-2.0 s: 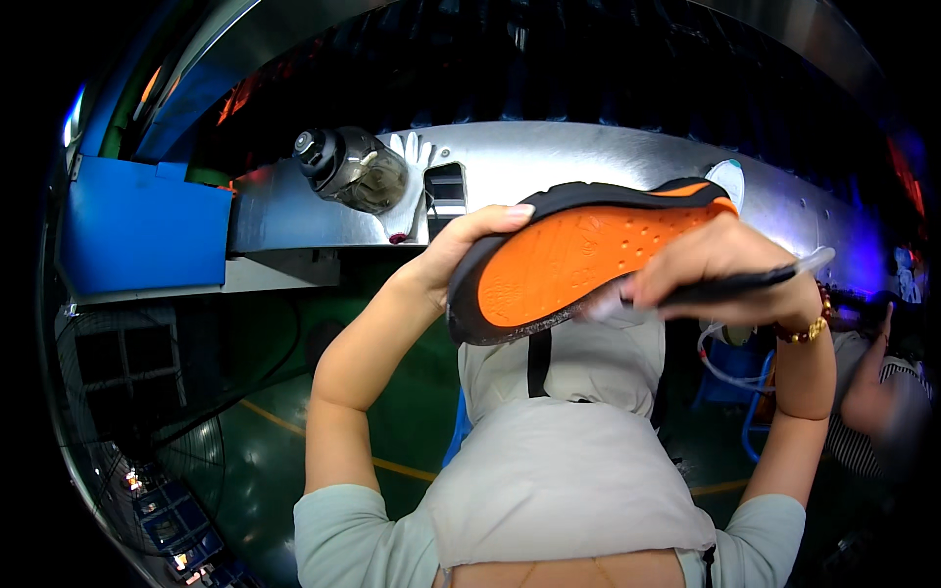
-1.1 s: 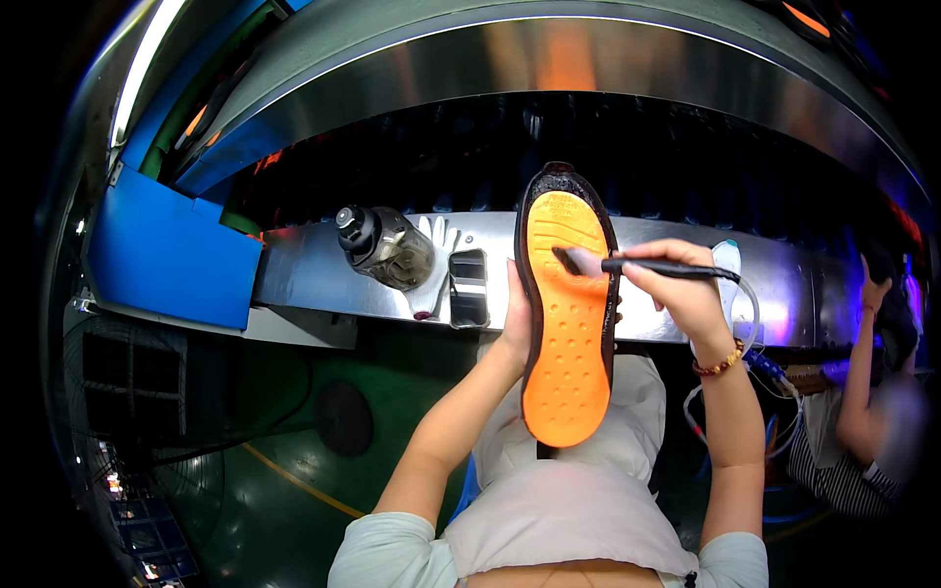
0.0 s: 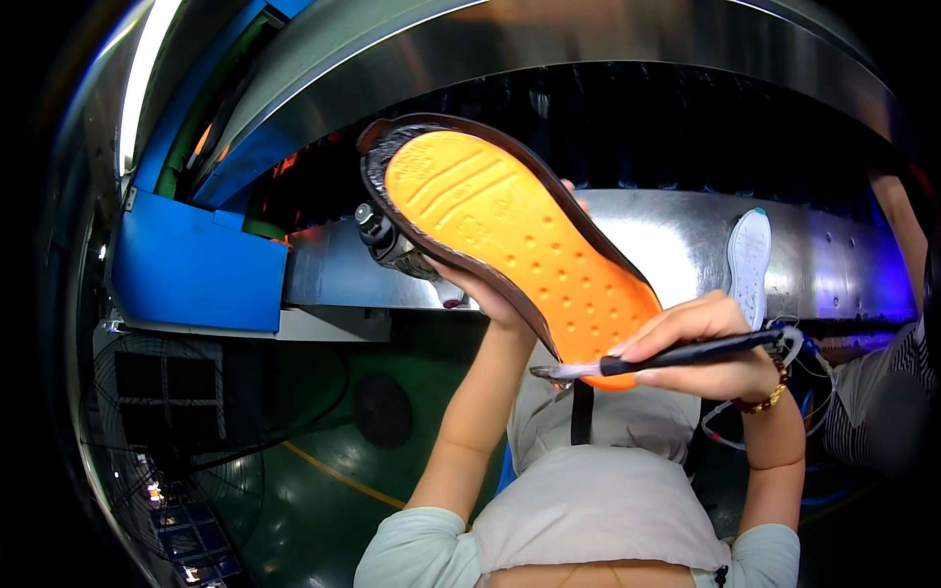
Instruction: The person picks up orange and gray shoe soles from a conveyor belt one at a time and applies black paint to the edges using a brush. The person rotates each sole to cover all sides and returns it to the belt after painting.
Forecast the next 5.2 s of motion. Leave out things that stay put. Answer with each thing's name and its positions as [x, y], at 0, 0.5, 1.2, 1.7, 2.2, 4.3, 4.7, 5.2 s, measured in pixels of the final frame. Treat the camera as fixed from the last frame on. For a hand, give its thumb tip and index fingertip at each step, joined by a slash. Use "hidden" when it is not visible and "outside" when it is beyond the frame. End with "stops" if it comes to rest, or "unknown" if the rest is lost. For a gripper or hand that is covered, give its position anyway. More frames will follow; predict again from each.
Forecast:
orange and gray shoe sole: [515, 250] [489, 228] [625, 209] [631, 324] [605, 326] [234, 96] stops
orange and gray shoe sole: hidden hidden hidden hidden hidden outside [470, 99] [603, 293]
black-handled brush with tube: [657, 357] [672, 354] [668, 331] [703, 389] [717, 350] [753, 275] [766, 266] [663, 226]
left hand: [434, 247]/[520, 172] [388, 246]/[483, 147] [513, 258]/[579, 244] [587, 298]/[609, 315] [512, 305]/[551, 321] outside [412, 244]/[469, 158] [524, 238]/[606, 214]
right hand: [645, 363]/[633, 338] [666, 368]/[654, 352] [663, 367]/[650, 347] [684, 405]/[669, 400] [715, 372]/[700, 361] [759, 276]/[755, 263] [767, 277]/[770, 256] [661, 230]/[655, 216]

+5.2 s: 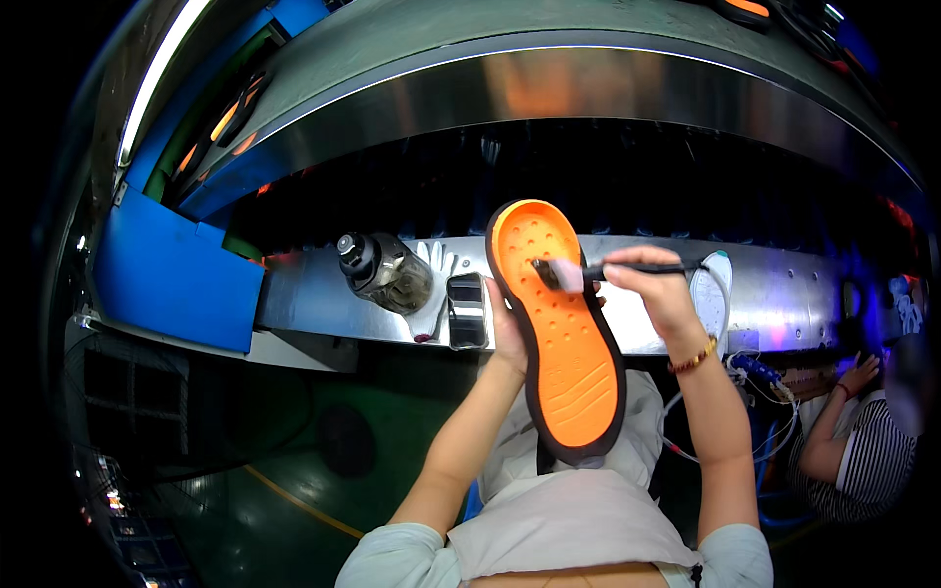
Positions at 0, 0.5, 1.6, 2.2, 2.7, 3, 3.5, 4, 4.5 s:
orange and gray shoe sole: [557, 332] [516, 300] [494, 282] [487, 247] [565, 215] [569, 222] [617, 272] [603, 336] [562, 338]
black-handled brush with tube: [615, 270] [611, 389] [648, 341] [661, 352] [617, 373] [625, 360] [637, 373] [669, 361] [679, 392]
left hand: [486, 280]/[563, 260] [448, 269]/[517, 244] [388, 274]/[471, 201] [361, 227]/[443, 166] [480, 298]/[535, 261] [480, 290]/[539, 258] [512, 268]/[574, 270] [531, 313]/[567, 326] [466, 299]/[506, 296]
right hand: [612, 274]/[608, 261] [596, 384]/[591, 377] [622, 365]/[615, 342] [658, 376]/[653, 356] [609, 397]/[611, 375] [622, 382]/[618, 360] [622, 407]/[612, 391] [652, 392]/[639, 381] [668, 414]/[655, 393]

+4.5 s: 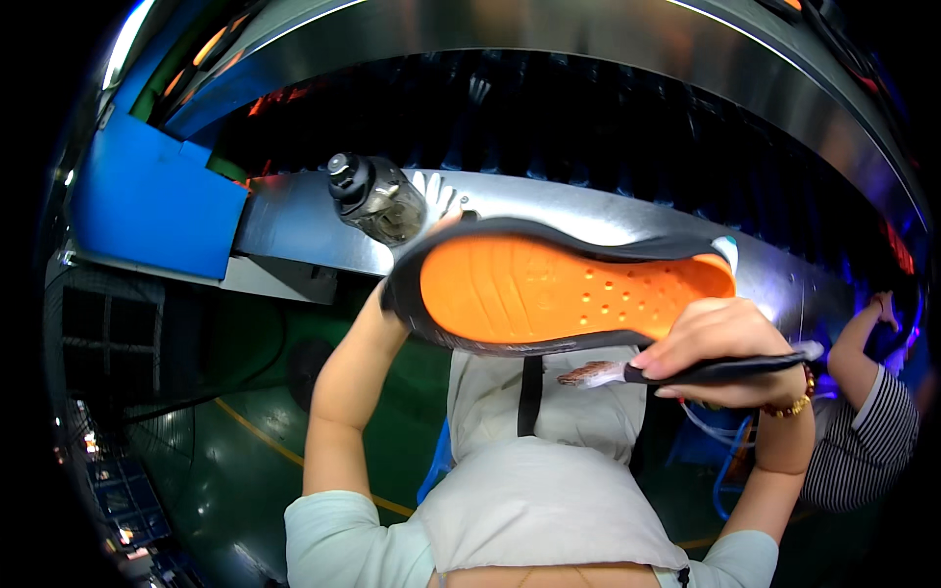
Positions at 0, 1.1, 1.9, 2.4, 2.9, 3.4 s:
orange and gray shoe sole: [562, 290] [587, 277] [509, 191] [551, 178] [616, 270] [583, 327]
black-handled brush with tube: [685, 370] [631, 273] [656, 327] [634, 328] [655, 354] [680, 386]
left hand: [464, 232]/[507, 235] [503, 222]/[592, 212] [398, 191]/[515, 132] [453, 242]/[527, 194] [566, 240]/[598, 268] [575, 288]/[574, 316]
right hand: [669, 392]/[661, 368] [618, 286]/[612, 260] [631, 361]/[629, 340] [631, 353]/[631, 326] [641, 378]/[627, 364] [664, 387]/[647, 389]

